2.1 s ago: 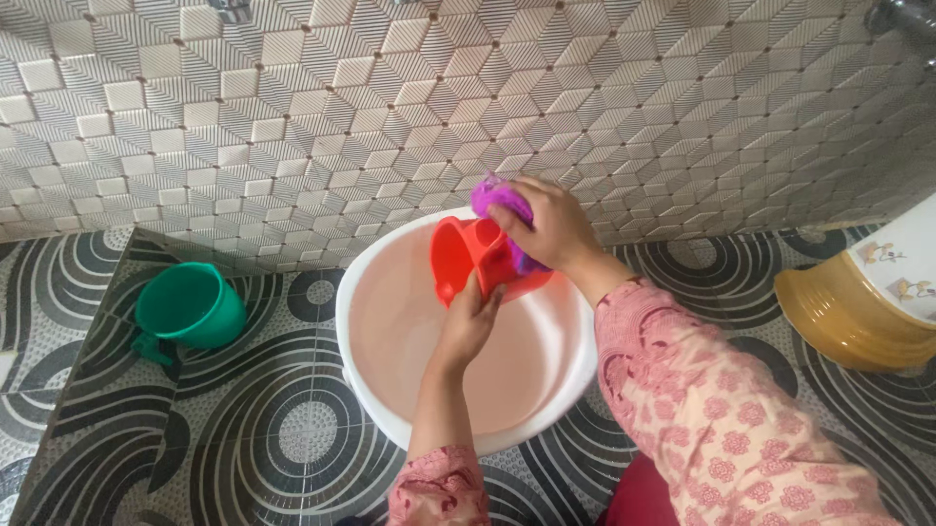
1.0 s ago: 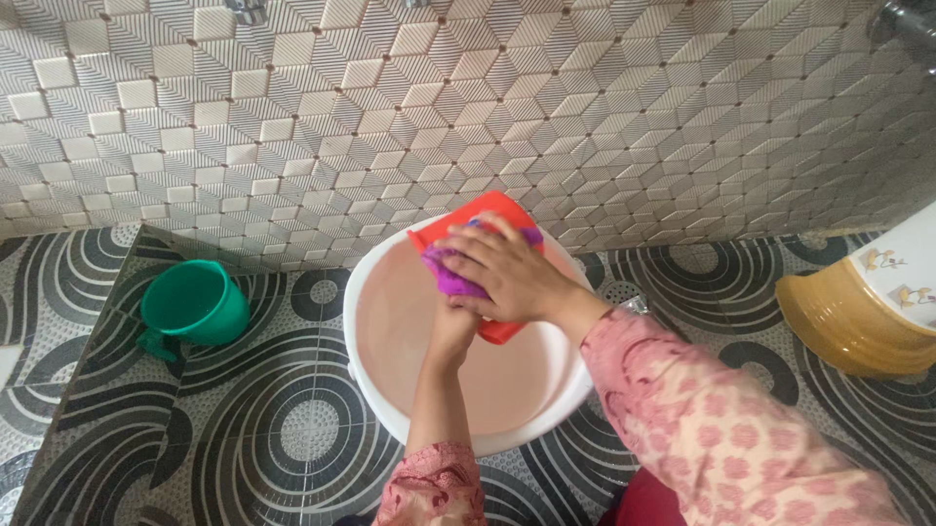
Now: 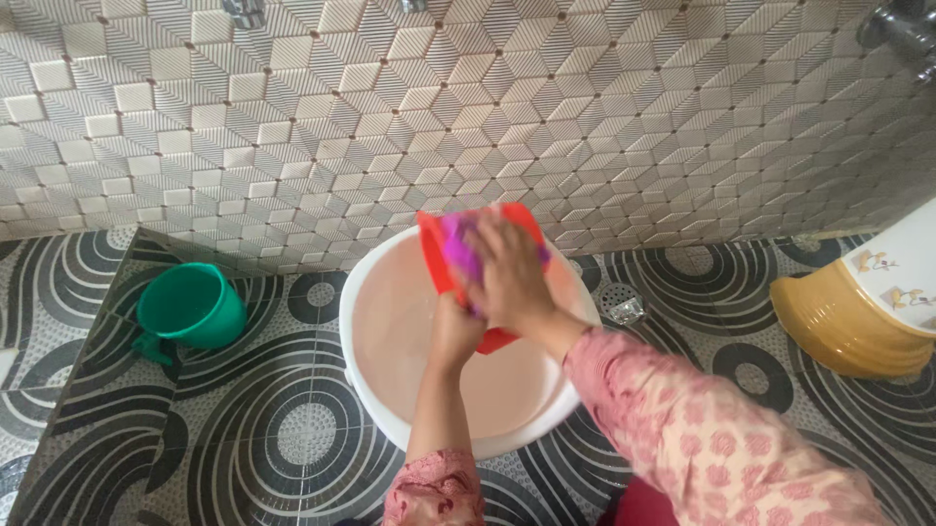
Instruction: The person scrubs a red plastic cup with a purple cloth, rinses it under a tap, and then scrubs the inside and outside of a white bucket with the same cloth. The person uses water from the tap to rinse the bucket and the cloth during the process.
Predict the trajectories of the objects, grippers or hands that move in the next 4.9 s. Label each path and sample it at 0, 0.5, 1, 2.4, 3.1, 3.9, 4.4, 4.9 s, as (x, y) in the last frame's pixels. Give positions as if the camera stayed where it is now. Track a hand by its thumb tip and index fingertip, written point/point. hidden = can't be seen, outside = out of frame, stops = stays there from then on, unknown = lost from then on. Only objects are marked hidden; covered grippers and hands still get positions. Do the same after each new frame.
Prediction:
red plastic cup: (475, 263) (489, 262) (473, 258) (462, 289) (454, 288) (462, 257) (454, 267) (446, 264)
purple cloth: (468, 245) (504, 203) (468, 229) (464, 260) (464, 242) (439, 280) (452, 265) (495, 219)
left hand: (477, 310)/(489, 295) (481, 323)/(489, 320) (469, 309)/(484, 295) (448, 278)/(471, 266) (510, 320)/(492, 267) (393, 288)/(432, 255) (382, 288)/(424, 249) (412, 296)/(447, 258)
right hand: (456, 263)/(469, 218) (497, 200)/(508, 203) (462, 241)/(473, 208) (465, 273)/(460, 236) (466, 278)/(458, 226) (426, 306)/(426, 263) (440, 291)/(446, 250) (481, 226)/(494, 199)

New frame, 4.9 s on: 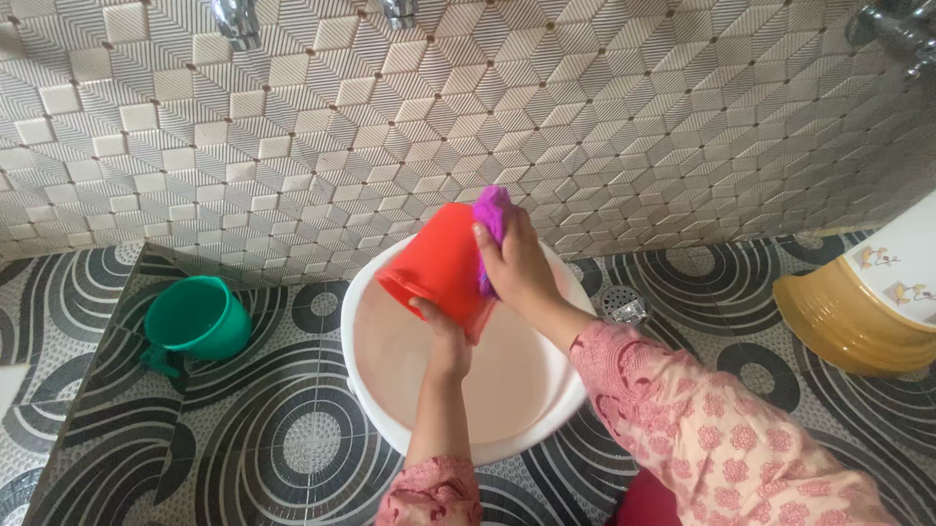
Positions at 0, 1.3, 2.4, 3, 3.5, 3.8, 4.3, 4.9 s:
red plastic cup: (443, 269) (466, 281) (460, 301) (484, 281) (481, 236) (469, 255) (471, 250) (453, 226)
purple cloth: (490, 224) (491, 236) (498, 260) (535, 251) outside outside outside outside
left hand: (409, 302)/(444, 263) (413, 289)/(449, 266) (432, 268)/(478, 268) (456, 293)/(429, 295) (432, 212)/(438, 220) (434, 223)/(439, 225) (427, 228)/(427, 229) (412, 212)/(409, 201)
right hand: (475, 231)/(488, 204) (479, 260)/(479, 223) (491, 291)/(492, 253) (512, 249)/(513, 240) (458, 12)/outside outside outside outside

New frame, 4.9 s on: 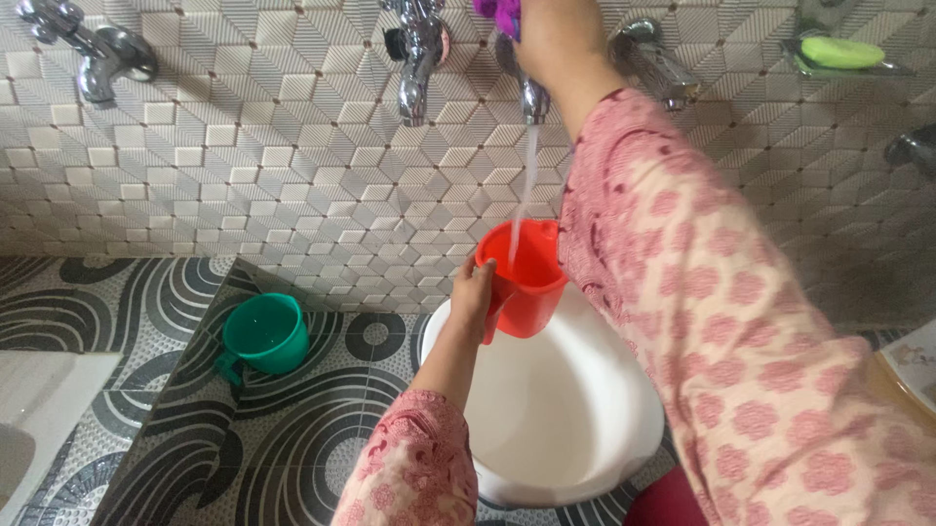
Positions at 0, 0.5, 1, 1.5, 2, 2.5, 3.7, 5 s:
red plastic cup: (522, 278) (517, 301) (558, 361) (577, 342) (579, 341) (561, 318) (543, 305) (540, 271)
purple cloth: (500, 13) (538, 246) (543, 313) (546, 355) (560, 374) (619, 263) (571, 332) (699, 32)
left hand: (490, 261)/(485, 251) (484, 285)/(484, 268) (534, 329)/(535, 313) (545, 312)/(541, 298) (544, 310)/(538, 303) (528, 292)/(520, 281) (511, 285)/(500, 274) (493, 261)/(495, 261)
right hand: (518, 38)/(528, 10) (529, 259)/(541, 242) (513, 368)/(504, 357) (530, 356)/(521, 351) (526, 345)/(519, 340) (583, 286)/(593, 262) (561, 363)/(553, 335) (634, 51)/(650, 14)

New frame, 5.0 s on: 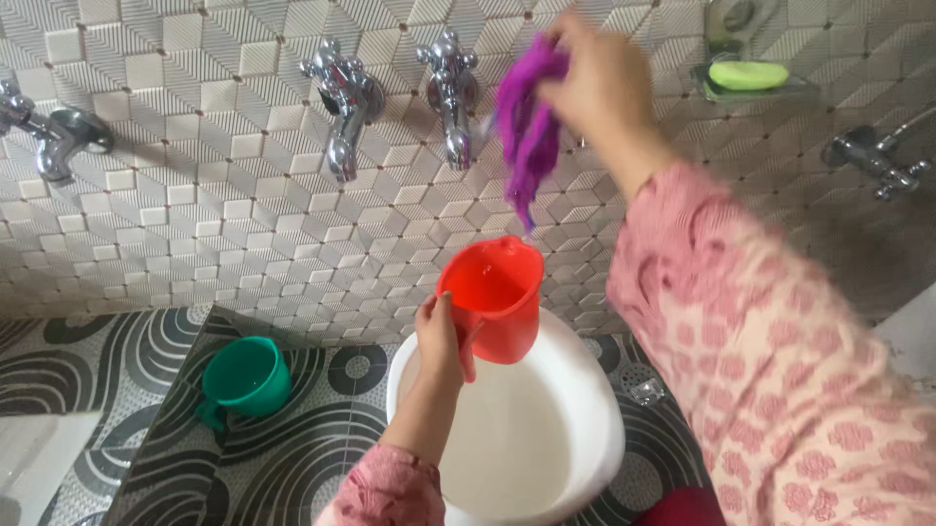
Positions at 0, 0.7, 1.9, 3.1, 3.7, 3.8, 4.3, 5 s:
red plastic cup: (493, 298) (501, 302) (500, 299) (498, 287) (485, 266) (481, 273) (475, 275) (472, 268)
purple cloth: (529, 117) (546, 81) (523, 95) (510, 112) stops
left hand: (444, 293)/(450, 291) (457, 299)/(451, 294) (459, 296)/(450, 289) (467, 290)/(447, 283) (463, 284)/(441, 266) (462, 284)/(442, 266) (499, 305)/(440, 268) (482, 283)/(453, 258)
right hand: (549, 83)/(558, 47) (573, 59)/(581, 45) (525, 80)/(528, 45) (507, 35)/(529, 9) (465, 115)/(461, 75) (489, 160)/(487, 156) (453, 218)/(448, 233) (462, 229)/(458, 237)

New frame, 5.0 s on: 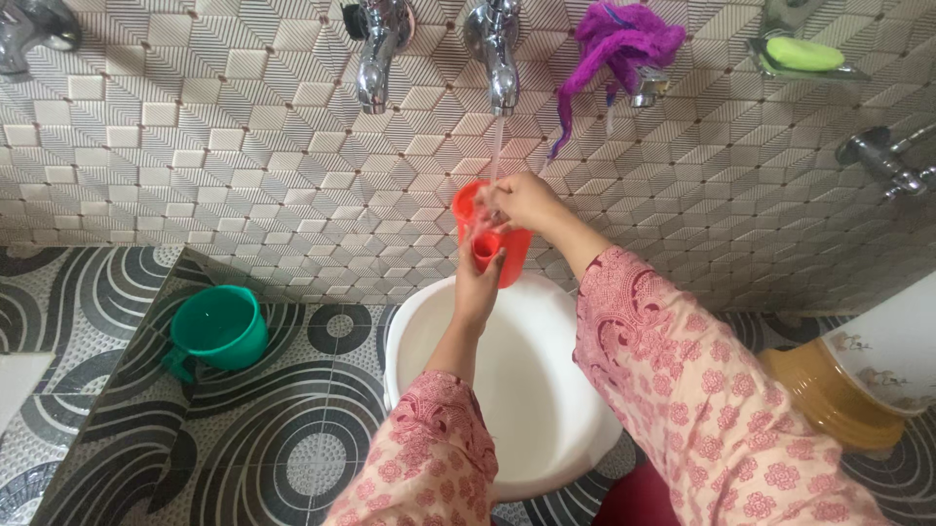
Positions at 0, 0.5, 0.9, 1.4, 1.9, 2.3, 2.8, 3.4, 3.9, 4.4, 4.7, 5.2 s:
red plastic cup: (491, 234) (519, 256) (505, 251) (485, 228) (501, 231) (503, 228) (484, 222) (484, 232) (493, 258) (492, 266) (498, 258) (495, 256)
left hand: (501, 249)/(471, 223) (470, 241)/(464, 246) (444, 245)/(451, 253) (447, 231)/(428, 228) (497, 254)/(465, 231) (503, 257)/(473, 232) (487, 260)/(469, 231) (478, 247)/(455, 241) (426, 257)/(444, 260) (422, 256)/(443, 261) (424, 254)/(445, 255) (425, 249)/(446, 249)
right hand: (486, 193)/(479, 202) (481, 170)/(486, 195) (500, 156)/(493, 174) (517, 168)/(512, 177) (483, 167)/(480, 187) (496, 193)/(499, 199) (501, 163)/(488, 173) (505, 262)/(516, 224) (520, 282)/(526, 255) (525, 292)/(534, 262) (523, 294)/(535, 266) (513, 297)/(530, 266)

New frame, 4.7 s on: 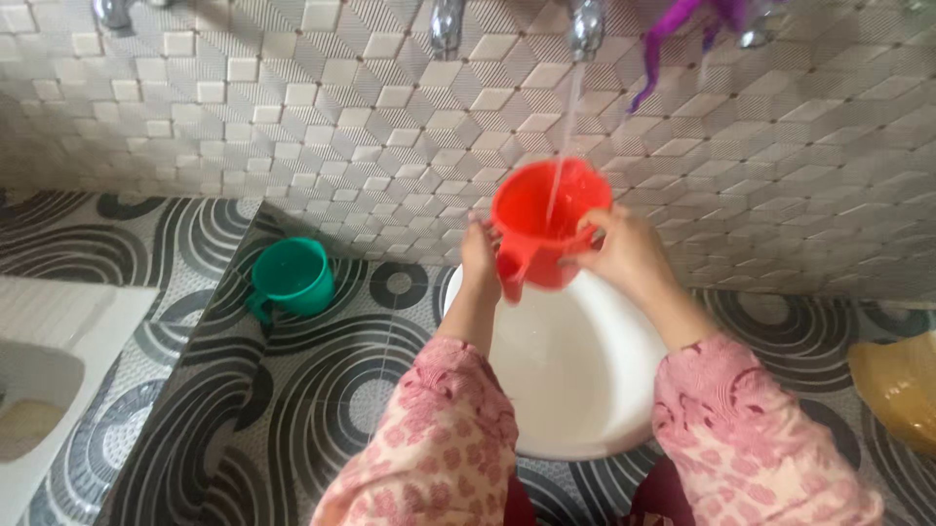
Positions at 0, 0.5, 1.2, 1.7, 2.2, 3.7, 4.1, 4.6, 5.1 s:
red plastic cup: (548, 222) (546, 219) (568, 194) (558, 216) (554, 238) (545, 305) (560, 290) (559, 273) (612, 201)
left hand: (473, 216)/(494, 219) (474, 210)/(496, 212) (481, 210)/(494, 219) (489, 212)/(508, 225) (490, 209)/(495, 214) (534, 217)/(543, 221) (538, 257)/(515, 201) (544, 234)/(533, 186) (553, 213)/(535, 185)
right hand: (573, 259)/(588, 229) (563, 261)/(582, 230) (566, 252)/(588, 225) (567, 255)/(590, 232) (571, 265)/(593, 243) (580, 247)/(581, 274) (582, 238)/(599, 259) (593, 230)/(605, 240) (611, 215)/(638, 204)

